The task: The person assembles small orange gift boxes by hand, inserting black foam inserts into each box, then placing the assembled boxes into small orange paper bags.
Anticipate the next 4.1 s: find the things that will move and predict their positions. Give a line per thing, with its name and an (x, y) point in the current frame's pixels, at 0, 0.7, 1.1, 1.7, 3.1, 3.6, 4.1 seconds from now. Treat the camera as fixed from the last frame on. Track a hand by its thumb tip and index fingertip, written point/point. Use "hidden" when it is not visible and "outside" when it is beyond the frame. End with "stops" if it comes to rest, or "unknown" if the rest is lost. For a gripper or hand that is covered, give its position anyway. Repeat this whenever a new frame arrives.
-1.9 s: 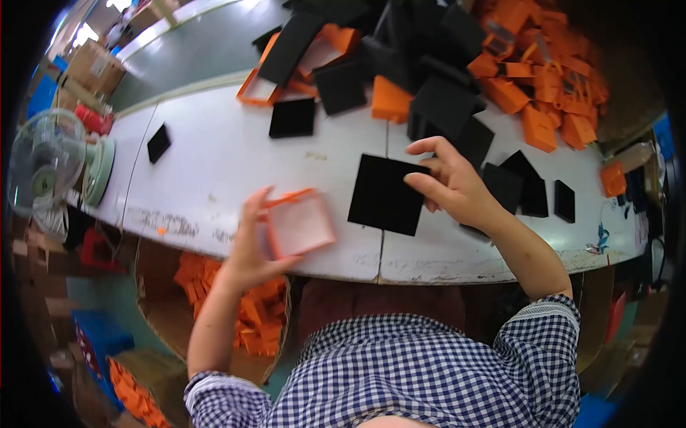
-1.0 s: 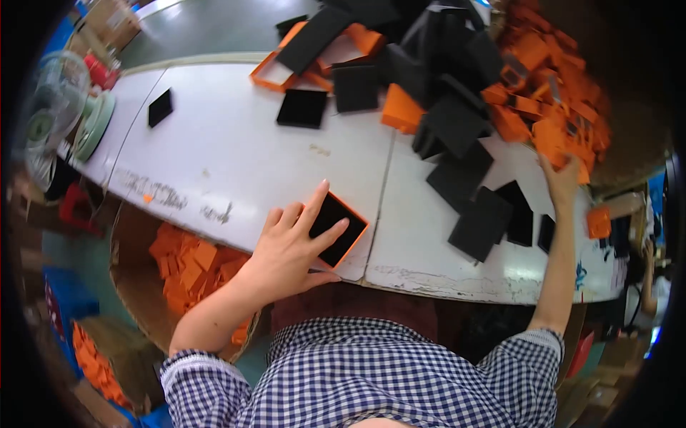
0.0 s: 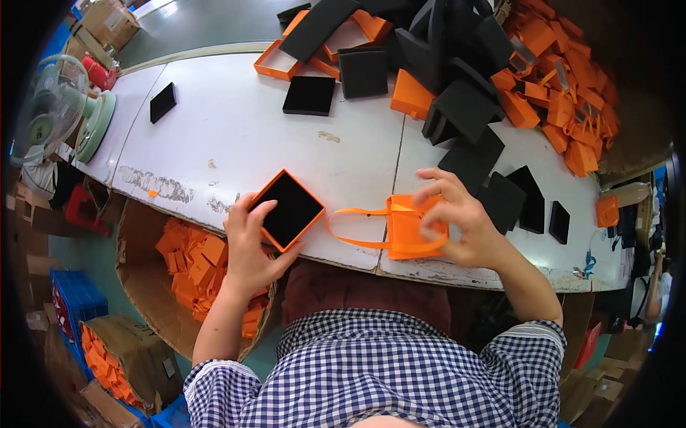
orange box tray: (285, 210) (344, 255) (306, 264) hidden hidden hidden hidden
black square foam insert: (285, 210) (344, 255) hidden hidden hidden hidden hidden
orange bag-style sleeve with handles: (416, 227) (410, 246) (307, 262) hidden hidden hidden hidden
orange box tray: (279, 61) (279, 61) (279, 61) (283, 62) (345, 218) (342, 210) (339, 203)
black square foam insert: (309, 95) (309, 95) (309, 95) (344, 171) (358, 205) (355, 193) (353, 183)
left hand: (287, 243)/(273, 201) (334, 295)/(339, 219) (320, 317)/(271, 207) (298, 82)/(259, 50) (346, 257)/(367, 241) unknown
right hand: (425, 238)/(426, 223) (425, 285)/(442, 243) (347, 311)/(315, 233) (350, 203)/(344, 161) (538, 119)/(553, 120) unknown

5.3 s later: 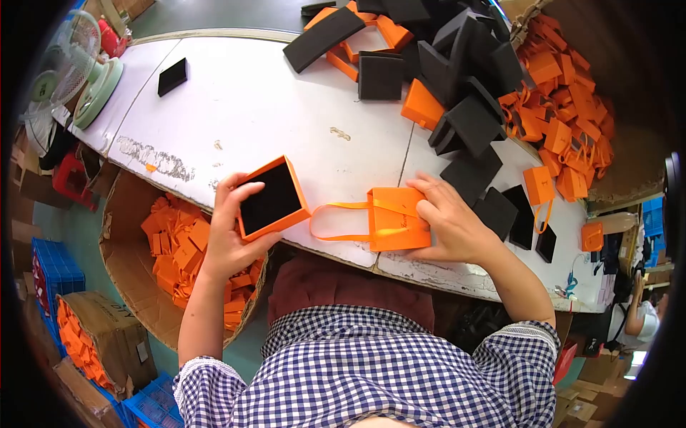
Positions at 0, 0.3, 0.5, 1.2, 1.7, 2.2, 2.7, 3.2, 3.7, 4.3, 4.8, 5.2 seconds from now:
orange box tray: (270, 198) (340, 242) (346, 247) hidden hidden hidden hidden hidden hidden hidden hidden hidden
black square foam insert: (270, 198) (340, 242) (340, 247) hidden hidden hidden hidden hidden hidden hidden hidden hidden
orange bag-style sleeve with handles: (399, 218) (409, 231) (397, 245) hidden hidden hidden hidden hidden hidden hidden hidden hidden
orange box tray: (343, 62) (343, 62) (343, 62) (347, 56) (323, 161) (398, 226) (386, 216) (314, 195) (305, 194) (298, 207) (353, 234) (346, 254)
black square foam insert: (472, 173) (472, 173) (472, 173) (467, 167) (463, 198) (397, 226) (385, 216) (314, 195) (305, 194) (298, 207) (353, 235) hidden
orange bag-style sleeve with handles: (539, 184) (539, 184) (539, 184) (539, 184) (539, 184) (539, 184) (550, 173) (427, 210) (417, 205) (414, 202) (418, 228) (369, 253)
long black foam pad: (323, 40) (323, 40) (323, 40) (325, 39) (300, 65) stops
left hand: (279, 236)/(260, 185) (333, 288)/(331, 203) (349, 301)/(346, 194) (348, 99)/(354, 65) (305, 196)/(299, 186) (375, 253)/(389, 205) (358, 246)/(382, 232) (314, 244)/(326, 216) (303, 226)/(310, 195) (298, 239)/(290, 183) (348, 273)/(352, 184) (379, 301)/(359, 197)
right hand: (413, 244)/(428, 220) (420, 272)/(440, 234) (402, 289)/(426, 251) (459, 195)/(476, 167) (479, 214)/(481, 190) (401, 237)/(410, 221) (544, 185)/(562, 174) (429, 253)/(453, 212) (415, 221)/(445, 207) (416, 184)/(419, 170) (426, 267)/(450, 231) (368, 289)/(380, 253)

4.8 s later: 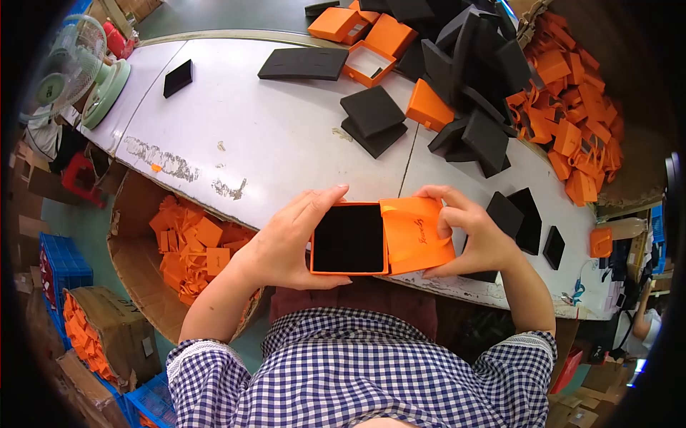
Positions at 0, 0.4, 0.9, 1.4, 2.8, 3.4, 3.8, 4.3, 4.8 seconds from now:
orange box tray: (348, 239) (339, 258) hidden hidden hidden hidden hidden hidden hidden
orange bag-style sleeve with handles: (417, 233) (366, 258) hidden hidden hidden hidden hidden hidden hidden
orange box tray: (368, 63) (368, 63) (368, 63) (386, 86) (403, 232) (381, 227) (371, 220) (306, 197) (308, 195)
black square foam insert: (372, 111) (372, 111) (369, 104) (433, 140) (408, 231) (387, 227) (377, 220) (307, 197) (307, 194)
orange bag-style sleeve with handles: hidden (585, 187) (585, 187) (585, 187) (585, 187) (581, 186) (567, 186) (425, 213) (420, 211)
left hand: (345, 277)/(348, 187) (375, 306)/(353, 201) (348, 116)/(347, 62) (374, 83)/(372, 86) (385, 260)/(398, 207) (372, 261)/(394, 245) (357, 249)/(377, 203) (304, 225)/(306, 179) (305, 223)/(302, 171)
right hand: (426, 273)/(451, 237) (365, 293)/(378, 257) (359, 140)/(378, 106) (420, 165)/(442, 138) (411, 240)/(418, 222) (570, 189)/(602, 184) (557, 210)/(587, 177) (431, 235)/(417, 178) (429, 225)/(445, 210)

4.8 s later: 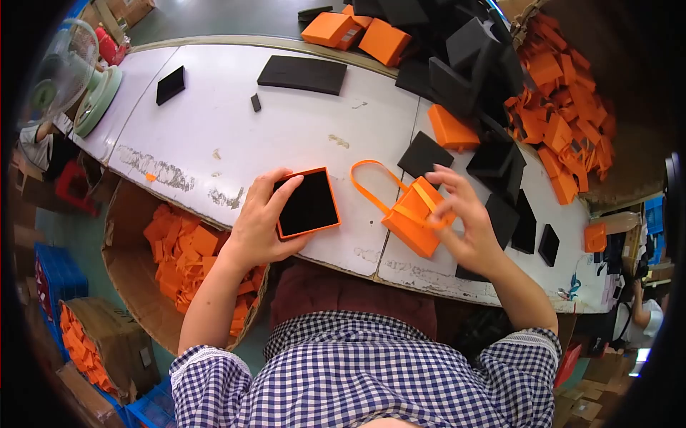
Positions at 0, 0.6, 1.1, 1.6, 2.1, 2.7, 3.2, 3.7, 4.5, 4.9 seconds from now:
orange box tray: (307, 202) (356, 261) (331, 249) hidden hidden hidden hidden hidden hidden hidden
black square foam insert: (307, 202) (355, 260) hidden hidden hidden hidden hidden hidden hidden hidden
orange bag-style sleeve with handles: (419, 216) (422, 259) (381, 249) hidden hidden hidden hidden hidden hidden hidden
orange box tray: (327, 29) (327, 29) (327, 29) (327, 29) (329, 30) (393, 227) (386, 218) (371, 218) (298, 217) (297, 214)
black square foam insert: (424, 156) (424, 156) (424, 156) (422, 161) (466, 236) (404, 225) (395, 217) (376, 217) (299, 217) (296, 214)
orange bag-style sleeve with handles: hidden hidden hidden hidden hidden hidden hidden (560, 129) (408, 211) (413, 212)
left hand: (304, 231)/(301, 179) (346, 292)/(360, 196) (380, 322)/(371, 188) (282, 183)/(256, 90) (343, 35)/(315, 11) (381, 260)/(381, 178) (378, 250)/(407, 238) (368, 258)/(390, 221) (301, 249)/(284, 187) (295, 247)/(268, 179)
right hand: (429, 229)/(444, 214) (435, 290)/(457, 261) (385, 291)/(407, 259) (414, 189)/(433, 149) (484, 238)/(478, 235) (405, 213)/(405, 191) (539, 175)/(550, 167) (551, 137)/(566, 139) (402, 213)/(403, 178) (420, 199)/(422, 186)

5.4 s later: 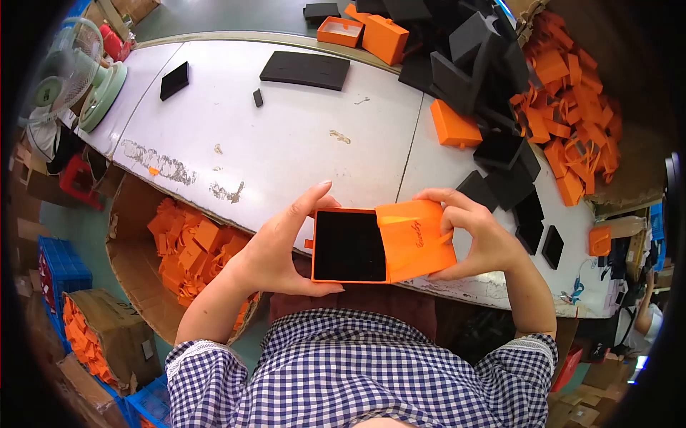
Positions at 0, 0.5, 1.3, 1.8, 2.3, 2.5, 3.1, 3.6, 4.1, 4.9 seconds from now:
orange box tray: (349, 246) (360, 257) hidden hidden hidden hidden hidden hidden hidden hidden
orange bag-style sleeve with handles: (416, 240) (359, 259) hidden hidden hidden hidden hidden hidden hidden hidden
orange box tray: (340, 31) (340, 31) (342, 34) (420, 208) (411, 211) (413, 205) (380, 210) (324, 224) (328, 221) (384, 246)
black square foam insert: (476, 192) (476, 192) (481, 219) (427, 207) (417, 209) (420, 202) (384, 209) (329, 223) (331, 220) (387, 245)
orange bag-style sleeve with handles: hidden hidden hidden hidden (571, 156) (555, 154) (531, 186) (460, 233) (458, 232) (438, 251)
left hand: (335, 284)/(329, 182) (355, 317)/(344, 203) (358, 50)/(333, 34) (385, 242)/(408, 157) (392, 244)/(420, 229) (394, 247)/(424, 217) (364, 237)/(367, 193) (315, 251)/(317, 203) (317, 250)/(322, 200) (369, 283)/(392, 194)
right hand: (432, 277)/(452, 239) (375, 300)/(382, 252) (486, 219)/(489, 208) (431, 198)/(425, 177) (534, 167)/(542, 160) (535, 147)/(549, 138) (545, 154)/(536, 162) (441, 215)/(447, 194) (460, 256)/(467, 249) (442, 294)/(471, 266)

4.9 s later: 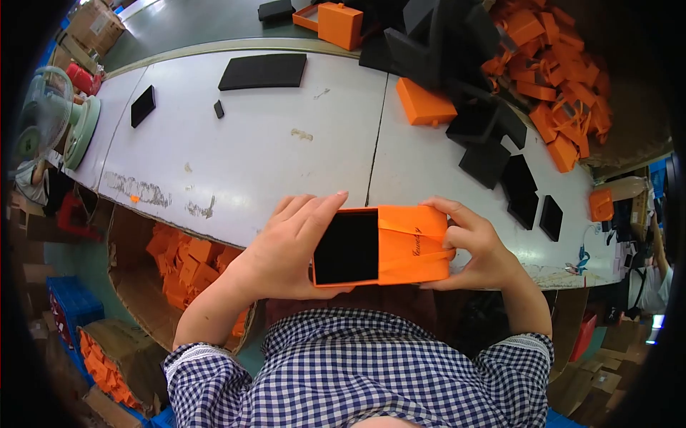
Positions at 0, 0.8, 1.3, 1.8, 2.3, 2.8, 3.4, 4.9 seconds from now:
orange bag-style sleeve with handles: (413, 244) (230, 250) hidden hidden hidden hidden hidden hidden
orange box tray: (426, 103) (426, 103) (438, 100) (393, 220) (395, 218) (389, 222) (370, 210) (351, 249)
black square foam insert: (485, 162) (485, 162) (493, 138) (425, 225) (394, 216) (387, 222) (368, 210) (352, 249)
orange bag-style sleeve with handles: (563, 153) (563, 153) (563, 153) (563, 153) (563, 153) (564, 153) (567, 158) (423, 229)
black square foam insert: (472, 122) (472, 122) (475, 107) (441, 142) stops
left hand: (343, 284)/(350, 190) (231, 305)/(182, 198) (436, 125)/(429, 84) (390, 262)/(385, 163) (380, 254)/(381, 175) (386, 272)/(408, 236) (366, 246)/(370, 203) (351, 295)/(337, 188)
right hand: (427, 286)/(455, 255) (467, 214)/(490, 171) (494, 156)/(502, 135) (434, 216)/(427, 185) (404, 221)/(408, 194) (554, 168)/(575, 151) (558, 179)/(568, 144) (444, 264)/(461, 229)

